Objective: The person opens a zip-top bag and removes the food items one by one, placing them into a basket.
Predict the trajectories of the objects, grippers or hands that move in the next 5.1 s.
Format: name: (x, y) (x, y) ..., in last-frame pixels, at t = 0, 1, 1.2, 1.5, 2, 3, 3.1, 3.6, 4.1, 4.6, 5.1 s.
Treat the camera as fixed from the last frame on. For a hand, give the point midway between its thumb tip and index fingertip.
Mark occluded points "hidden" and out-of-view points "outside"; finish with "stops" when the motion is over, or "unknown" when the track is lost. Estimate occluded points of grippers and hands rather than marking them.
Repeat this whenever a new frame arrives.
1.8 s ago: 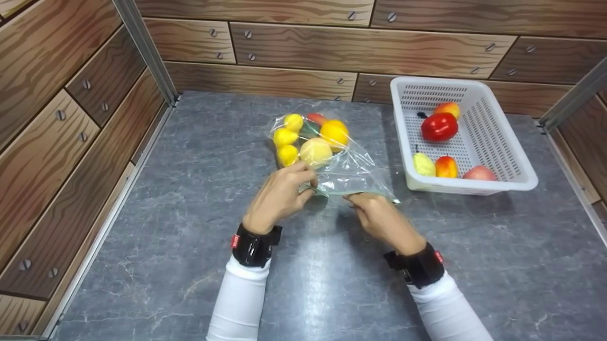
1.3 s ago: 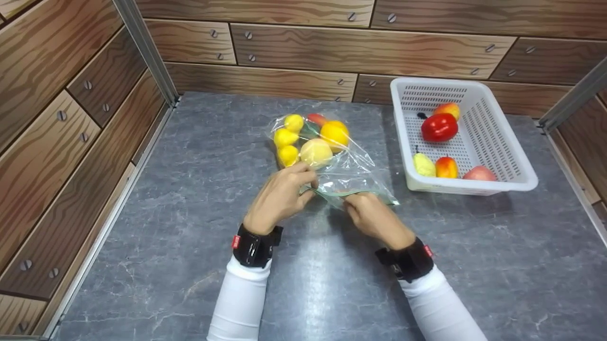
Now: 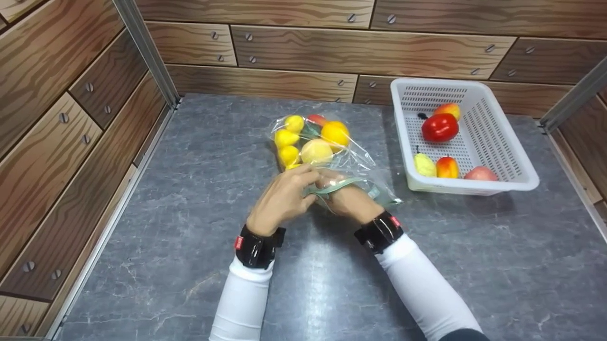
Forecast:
small yellow pear: hidden (289, 169) (294, 174) (303, 180) (316, 191) (342, 196) (344, 197) (351, 200) (360, 202) (374, 194) (396, 181)
right hand: (316, 189) (313, 187) (315, 190) (314, 191) (320, 190) (352, 205) (354, 207) (358, 204) (365, 206) (381, 198) (404, 187)

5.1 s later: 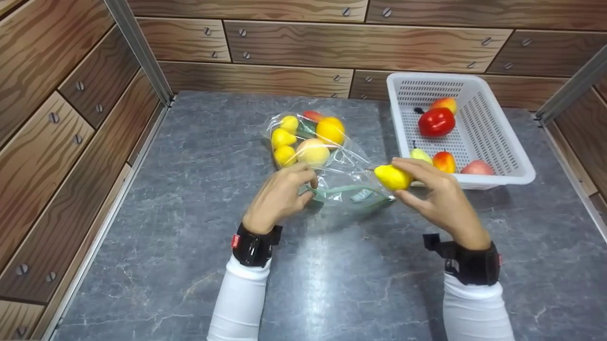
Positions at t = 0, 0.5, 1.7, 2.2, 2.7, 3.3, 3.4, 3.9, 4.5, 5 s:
small yellow pear: (393, 177) (413, 152) (431, 140) (432, 148) (432, 148) (422, 142) stops
right hand: (401, 183) (420, 158) (435, 143) (437, 151) (439, 152) (439, 153) (438, 152) (424, 153) (397, 174) (369, 198)

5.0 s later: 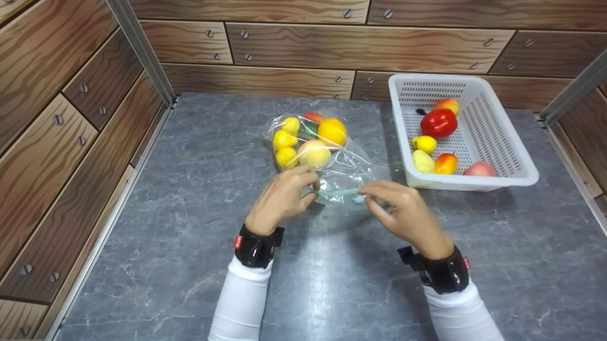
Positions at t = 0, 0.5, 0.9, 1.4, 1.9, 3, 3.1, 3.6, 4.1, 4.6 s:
large yellow-pink peach: (314, 154) (314, 154) (314, 154) (314, 154) (314, 154) (314, 155) (314, 154) (316, 158) (323, 164) (326, 170)
right hand: (370, 199) (356, 213) (349, 208) (348, 202) (336, 191) (325, 175) (325, 175) (324, 173) (329, 171) (329, 177)

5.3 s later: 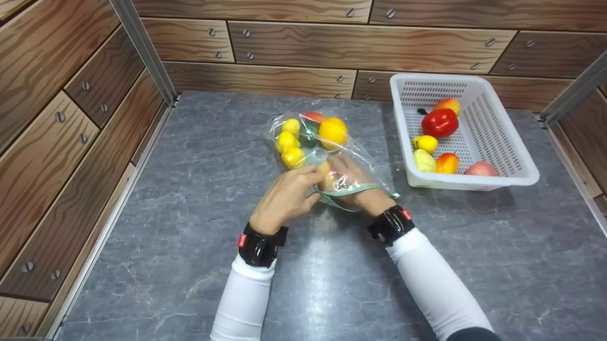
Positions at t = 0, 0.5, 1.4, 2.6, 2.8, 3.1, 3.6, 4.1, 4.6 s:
large yellow-pink peach: (333, 175) (339, 182) (348, 190) (366, 204) (369, 204) (374, 206) (386, 203) (405, 188) (430, 171)
right hand: (333, 177) (342, 184) (355, 194) (371, 204) (375, 204) (380, 207) (392, 205) (413, 192) (438, 174)

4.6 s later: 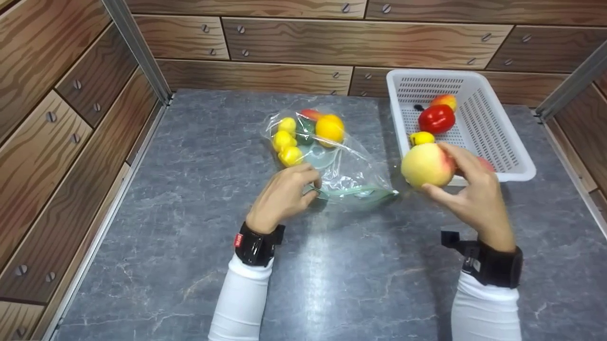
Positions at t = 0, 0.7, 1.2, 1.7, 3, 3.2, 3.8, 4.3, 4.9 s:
large yellow-pink peach: (428, 168) (452, 150) (461, 145) (468, 145) (460, 146) stops
right hand: (435, 171) (459, 151) (469, 144) (476, 145) (478, 147) (478, 149) (461, 148) (437, 150) (399, 169)

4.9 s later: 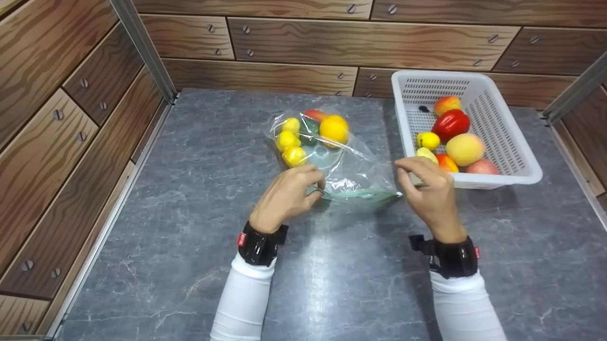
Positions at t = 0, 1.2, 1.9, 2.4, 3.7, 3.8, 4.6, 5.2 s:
round orange: (333, 131) (333, 131) (333, 131) (333, 131) (331, 130) (331, 130) (331, 135) (333, 147)
left hand: (329, 197) (331, 198) (332, 199) (334, 199) (338, 200) stops
right hand: (404, 170) (368, 205) (355, 193) (349, 181) (334, 152) (334, 150) (336, 141) (335, 152)

